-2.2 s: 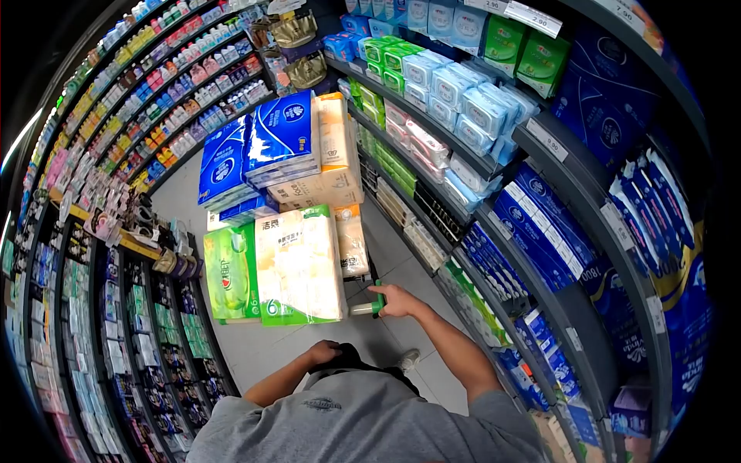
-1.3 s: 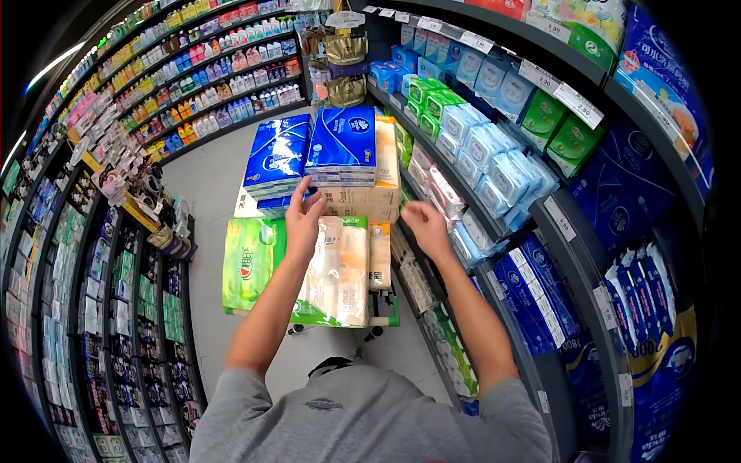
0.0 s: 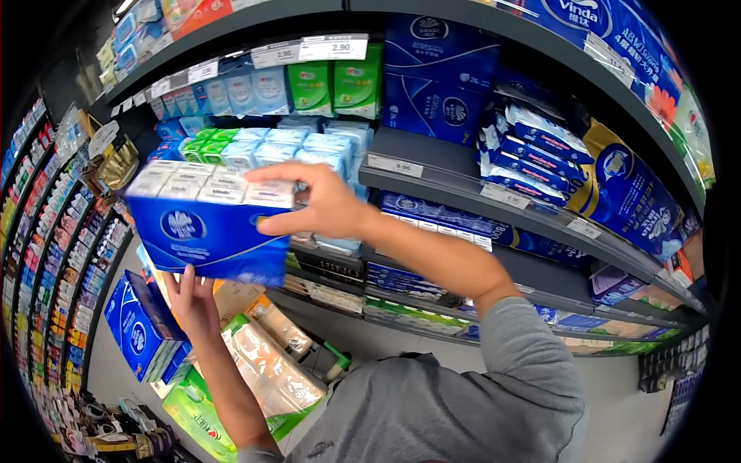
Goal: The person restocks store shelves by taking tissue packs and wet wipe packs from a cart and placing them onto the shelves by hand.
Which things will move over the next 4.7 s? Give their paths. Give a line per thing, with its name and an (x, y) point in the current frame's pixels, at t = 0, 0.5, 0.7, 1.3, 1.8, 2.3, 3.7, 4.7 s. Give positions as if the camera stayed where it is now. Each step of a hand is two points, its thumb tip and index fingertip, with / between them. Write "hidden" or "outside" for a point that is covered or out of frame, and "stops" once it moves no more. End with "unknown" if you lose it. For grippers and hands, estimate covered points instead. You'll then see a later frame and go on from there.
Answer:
blue Vinda tissue multipack: (211, 226) (406, 116) (432, 115) (434, 120) (423, 123) stops
blue Vinda tissue multipack: (137, 324) (137, 324) (137, 324) (137, 324) (137, 324) (137, 324) (363, 165) (449, 78)
left hand: (186, 268)/(172, 245) (356, 158)/(333, 124) (385, 141)/(375, 122) (388, 137)/(375, 119) (347, 150)/(330, 126) (116, 350)/(105, 354) (305, 197)/(292, 159) (387, 77)/(384, 83)
right hand: (266, 228)/(251, 182) (475, 138)/(447, 93) (486, 135)/(467, 92) (488, 123)/(485, 116) (412, 141)/(413, 123) (188, 328)/(183, 302) (420, 228)/(437, 141) (504, 76)/(504, 68)

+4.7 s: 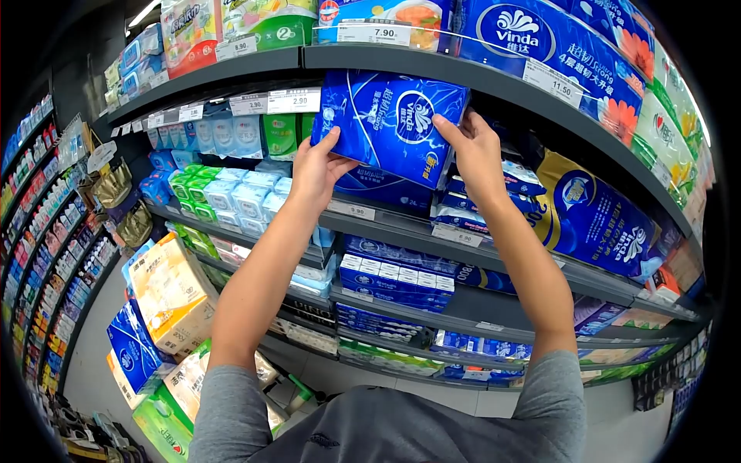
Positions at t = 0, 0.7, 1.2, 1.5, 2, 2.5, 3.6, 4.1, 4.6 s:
blue Vinda tissue multipack: (391, 125) (389, 110) (390, 108) (382, 108) stops
blue Vinda tissue multipack: (139, 345) (139, 345) (139, 345) (139, 345) (139, 345) (134, 349) (305, 192) (366, 166) (372, 170)
left hand: (336, 128)/(338, 133) (348, 129)/(339, 122) (341, 136)/(325, 121) (267, 193)/(256, 175) (123, 347)/(112, 347) (129, 376)/(133, 374) (254, 227)/(252, 191) (334, 184)/(322, 151) (343, 176)/(337, 156)
right hand: (436, 118)/(443, 110) (439, 100)/(449, 91) (429, 135)/(459, 113) (365, 160)/(363, 144) (192, 329)/(187, 315) (154, 378)/(158, 352) (339, 235)/(359, 155) (413, 198)/(437, 138) (418, 186)/(431, 144)

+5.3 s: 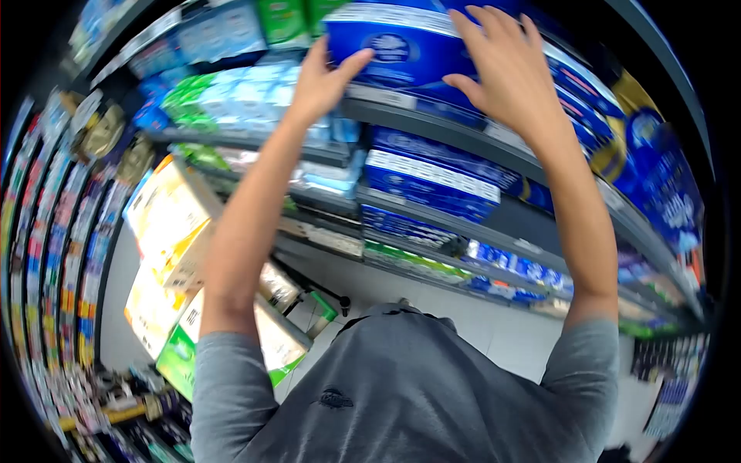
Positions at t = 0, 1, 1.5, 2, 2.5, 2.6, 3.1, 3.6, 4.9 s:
orange and cream tissue pack: (171, 220) (171, 220) (171, 220) (171, 220) (168, 230) (168, 232) (113, 214) (187, 208) (171, 283)
left hand: (370, 53)/(345, 39) (236, 319)/(251, 340) (256, 341)/(269, 362) (158, 276)/(156, 277) (155, 264)/(160, 257) (153, 265)/(157, 257) (127, 311)/(111, 291) (161, 288)/(170, 249) (146, 326)/(155, 305)
right hand: (464, 65)/(455, 6) (284, 293)/(280, 284) (322, 310)/(323, 282) (238, 232)/(249, 220) (190, 215)/(201, 221) (190, 217)/(200, 222) (159, 254)/(161, 190) (241, 335)/(264, 167) (331, 337)/(326, 323)

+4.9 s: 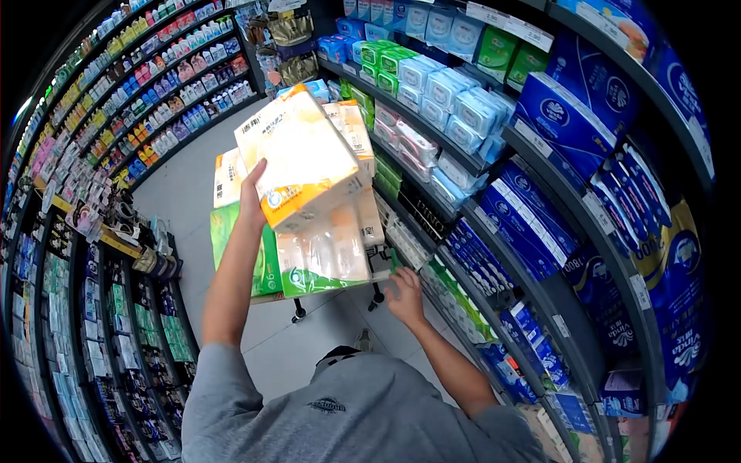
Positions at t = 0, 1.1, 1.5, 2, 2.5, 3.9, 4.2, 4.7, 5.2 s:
orange and cream tissue pack: (301, 156) (307, 146) (307, 146) (307, 146) (307, 146) (307, 146) (307, 146) (307, 146) outside
shopping cart with green handle: (307, 220) (305, 201) (297, 202) (311, 226) (350, 281) (459, 436) (473, 453) outside outside
left hand: (265, 160)/(280, 158) (342, 332)/(341, 334) (289, 307)/(286, 296) (320, 346)/(319, 336) (374, 406)/(373, 399) outside outside outside outside
right hand: (386, 290)/(391, 277) (371, 291)/(377, 278) (370, 305)/(372, 286) (406, 325)/(406, 309) (455, 371)/(458, 361) (543, 462)/(547, 459) outside outside outside

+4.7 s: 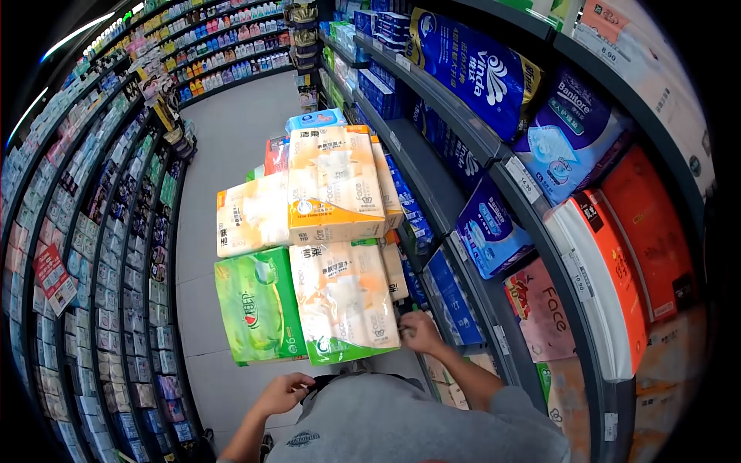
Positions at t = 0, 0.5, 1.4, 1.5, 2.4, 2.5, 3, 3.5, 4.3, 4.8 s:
orange and cream tissue pack: (336, 183) (347, 206) (634, 306) (659, 349) (662, 380) (662, 373) (666, 366) stops
green and cream tissue pack: (344, 301) (344, 301) (344, 301) (344, 301) (344, 301) (344, 301) (344, 301) (344, 301) (350, 314) (380, 321)
shopping cart with green handle: (318, 249) (328, 273) stops
left hand: (305, 390)/(311, 384) (314, 234)/(313, 229) (511, 360)/(525, 324) (566, 373)/(587, 347) (647, 385)/(656, 362) (649, 374)/(660, 350) (662, 372)/(675, 344) (403, 370)/(404, 354) (309, 357)/(310, 340) (340, 351)/(340, 329)
right hand: (406, 333)/(402, 325) (374, 217)/(378, 220) (557, 414)/(652, 349) (584, 432)/(669, 377) (638, 419)/(662, 394) (640, 411)/(666, 387) (642, 397)/(658, 389) (499, 382)/(509, 366) (386, 342)/(389, 329) (425, 369)/(433, 352)

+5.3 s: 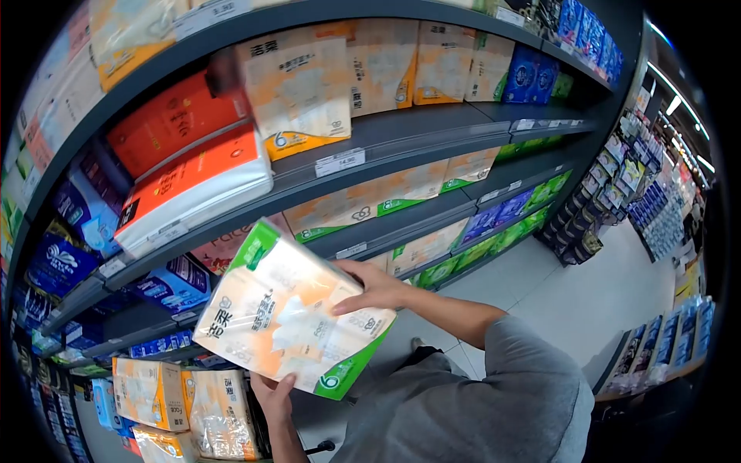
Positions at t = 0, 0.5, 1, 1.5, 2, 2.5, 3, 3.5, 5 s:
green and cream tissue pack: (295, 310) (530, 120) (534, 86) (503, 78) stops
orange and cream tissue pack: (150, 394) (150, 394) (150, 394) (150, 394) (150, 394) (150, 394) (150, 394) (147, 391) (173, 276)
left hand: (293, 376)/(264, 349) (499, 146)/(502, 107) (517, 110)/(510, 71) (495, 90)/(468, 68) (498, 97)/(479, 79) (394, 301)/(371, 297) outside (183, 418)/(166, 429) (231, 385)/(191, 360)
right hand: (337, 314)/(324, 268) (523, 146)/(523, 114) (530, 110)/(528, 96) (517, 91)/(514, 83) (523, 92)/(533, 82) (447, 210)/(441, 204) (224, 388)/(219, 375) (161, 367)/(170, 363) (270, 312)/(231, 239)

